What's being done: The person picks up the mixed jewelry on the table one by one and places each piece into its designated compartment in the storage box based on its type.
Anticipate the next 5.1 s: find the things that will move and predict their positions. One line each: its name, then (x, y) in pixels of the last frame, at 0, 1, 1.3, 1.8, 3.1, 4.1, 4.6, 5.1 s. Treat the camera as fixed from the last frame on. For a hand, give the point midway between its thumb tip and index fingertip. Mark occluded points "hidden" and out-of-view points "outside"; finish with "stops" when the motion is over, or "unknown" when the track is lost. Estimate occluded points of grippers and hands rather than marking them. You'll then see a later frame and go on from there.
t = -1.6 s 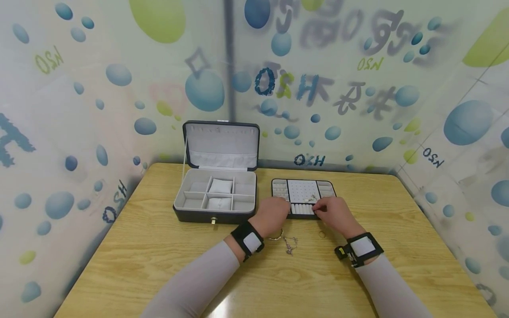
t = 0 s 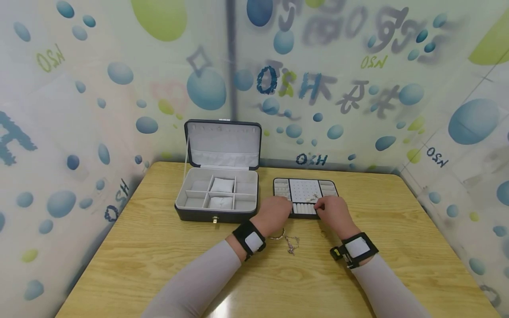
thin metal ring: (324, 233) (324, 233) (324, 233) (324, 233) (324, 233) (321, 228) (320, 226) (327, 211)
right hand: (312, 209) (312, 208) (314, 207) (321, 207) (318, 231) (320, 233) (318, 227) (325, 214)

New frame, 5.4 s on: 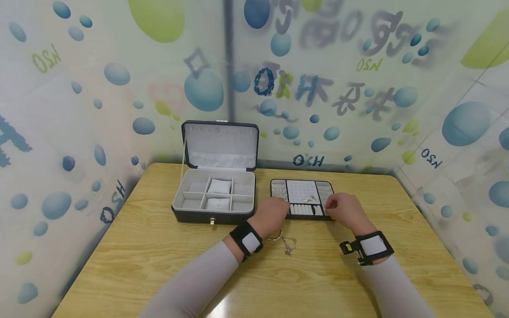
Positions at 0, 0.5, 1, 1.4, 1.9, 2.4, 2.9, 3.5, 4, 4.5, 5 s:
right hand: (323, 211) (322, 207) (318, 207) (316, 207) stops

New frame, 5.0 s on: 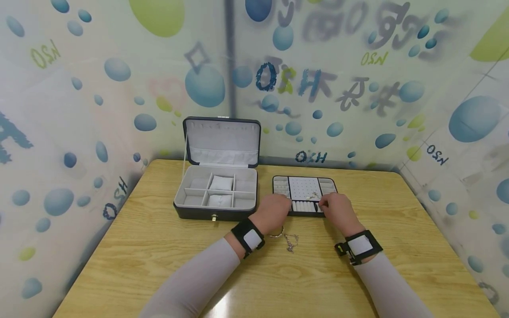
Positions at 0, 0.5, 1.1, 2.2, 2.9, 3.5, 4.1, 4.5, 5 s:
silver bangle: (275, 231) (275, 231) (275, 231) (275, 231) (275, 231) (275, 231) (276, 230) (282, 229) (287, 227)
right hand: (316, 206) (317, 206) (317, 207) (316, 207) (297, 220) (282, 232) (284, 232) (287, 231) (292, 233)

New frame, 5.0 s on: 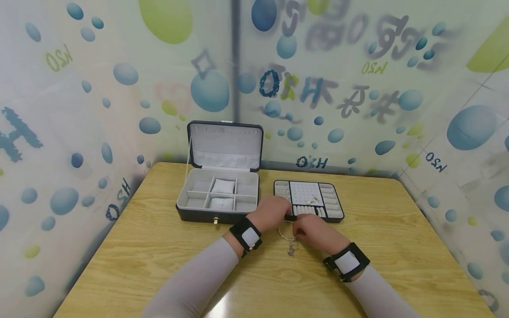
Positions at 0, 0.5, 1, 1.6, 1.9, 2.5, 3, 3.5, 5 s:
silver bangle: (288, 231) (294, 230) (295, 228) (295, 223) (296, 221) (300, 219) (301, 215) (302, 208) (298, 206)
left hand: (280, 216) (279, 216) (278, 216) (282, 216) (281, 215) (281, 216) (281, 216) (281, 215) (287, 200)
right hand: (293, 236) (295, 236) (294, 235) (288, 227) (291, 218) (300, 211) (305, 206) (307, 200) (302, 201)

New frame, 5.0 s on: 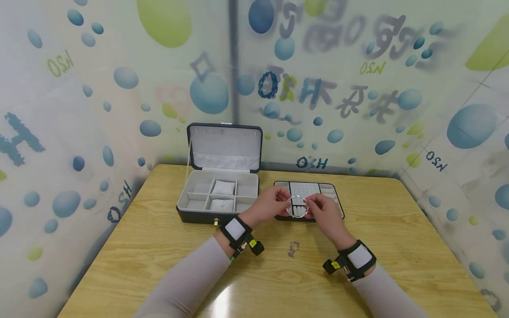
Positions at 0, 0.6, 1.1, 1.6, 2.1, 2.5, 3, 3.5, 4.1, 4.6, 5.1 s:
silver bangle: (297, 207) (295, 206) (276, 198) (254, 196) (246, 197) (245, 202) (246, 206) stops
left hand: (286, 201) (284, 200) (266, 193) (244, 192) (238, 191) (237, 195) (240, 200) stops
right hand: (302, 201) (301, 200) (292, 208) (274, 218) (260, 213) (256, 208) (253, 211) stops

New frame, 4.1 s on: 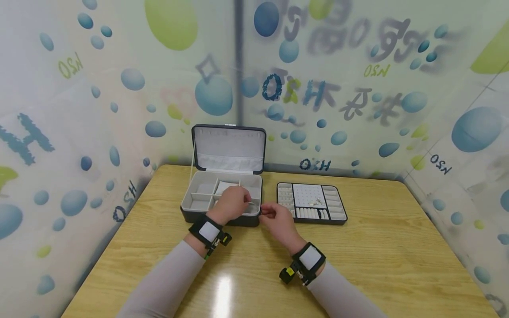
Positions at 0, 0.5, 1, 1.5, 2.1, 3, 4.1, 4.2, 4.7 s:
left hand: (245, 202) (245, 202) (245, 201) (245, 199) (250, 200) (258, 205) stops
right hand: (256, 212) (256, 212) (256, 213) (256, 213) (268, 217) (291, 243) (295, 243) (295, 242) (298, 229)

